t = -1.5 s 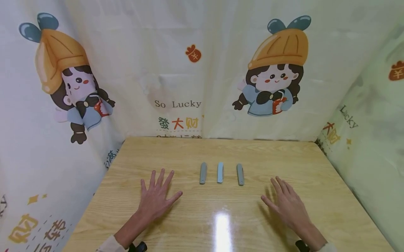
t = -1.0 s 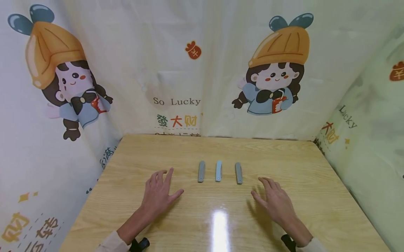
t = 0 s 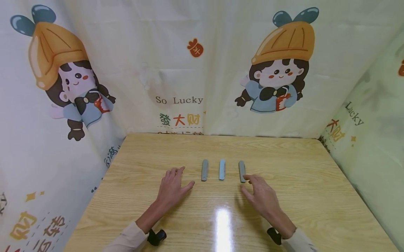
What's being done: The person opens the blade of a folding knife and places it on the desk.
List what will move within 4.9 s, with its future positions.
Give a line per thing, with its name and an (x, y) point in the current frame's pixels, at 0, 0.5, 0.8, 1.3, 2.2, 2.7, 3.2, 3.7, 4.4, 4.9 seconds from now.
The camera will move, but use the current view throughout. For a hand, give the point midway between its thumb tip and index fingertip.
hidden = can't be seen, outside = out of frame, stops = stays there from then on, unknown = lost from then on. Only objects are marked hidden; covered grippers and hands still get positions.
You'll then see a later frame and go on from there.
left hand: (188, 176) (190, 174) (195, 173) (199, 173) (203, 170) (203, 173) (205, 172) (205, 172) (206, 174) (208, 176)
right hand: (243, 183) (234, 186) (231, 188) (226, 191) (221, 192) (220, 192) (220, 192) (221, 191) (221, 192) (221, 186)

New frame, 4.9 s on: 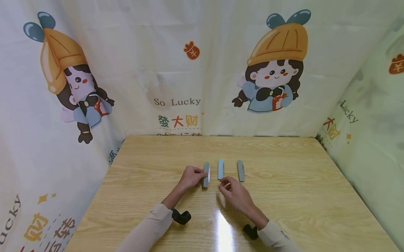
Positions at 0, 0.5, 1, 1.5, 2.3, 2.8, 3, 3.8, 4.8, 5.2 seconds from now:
gray-green folding knife: (206, 175) (210, 178) (213, 181) (217, 187) (218, 190) (217, 190) (217, 190) (217, 189) (218, 191) (219, 195)
left hand: (206, 176) (210, 180) (213, 182) (218, 188) (218, 192) (217, 192) (217, 191) (218, 190) (217, 184) (219, 194)

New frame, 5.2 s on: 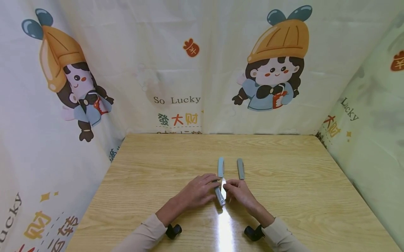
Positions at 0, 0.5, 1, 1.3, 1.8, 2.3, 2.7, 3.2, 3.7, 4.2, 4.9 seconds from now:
left hand: (219, 192) (218, 193) (216, 193) (216, 194) (215, 196) (215, 198) (215, 199) (214, 200) (212, 201) stops

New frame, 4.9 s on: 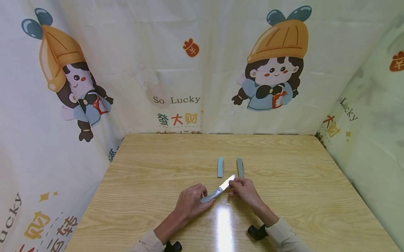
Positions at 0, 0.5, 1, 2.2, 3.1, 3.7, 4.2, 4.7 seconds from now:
gray-green folding knife: (213, 195) (213, 193) (214, 188) (202, 167) (202, 165) (202, 160) stops
left hand: (210, 202) (209, 201) (209, 196) (201, 175) (201, 171) (199, 167) (216, 167) (221, 163)

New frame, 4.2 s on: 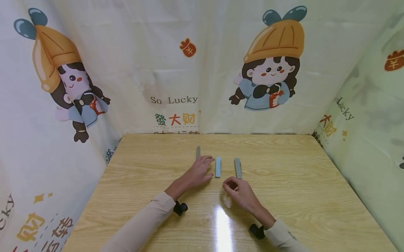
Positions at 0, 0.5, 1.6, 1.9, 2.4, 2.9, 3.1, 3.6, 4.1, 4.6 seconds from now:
light blue folding knife: (218, 167) (219, 167) (218, 168) (219, 168) (223, 170) (222, 178) (222, 182) (221, 187) stops
left hand: (213, 167) (218, 163) (220, 166) (221, 165) (222, 168) (222, 175) (222, 179) (221, 184) stops
right hand: (223, 187) (223, 186) (226, 186) (225, 186) (227, 181) (228, 179) (227, 180) (223, 186) stops

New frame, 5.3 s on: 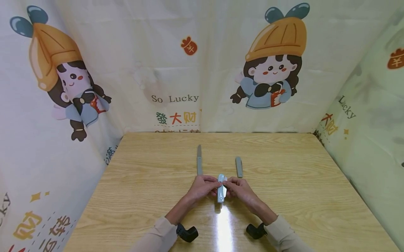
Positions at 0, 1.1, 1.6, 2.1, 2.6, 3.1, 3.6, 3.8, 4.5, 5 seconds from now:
left hand: (221, 185) (221, 185) (219, 183) (217, 183) (216, 182) (215, 181) (213, 181) (212, 180) (211, 178) (217, 185)
right hand: (224, 187) (224, 187) (225, 186) (226, 186) (227, 185) (228, 185) (229, 184) (229, 184) (231, 182) (237, 183)

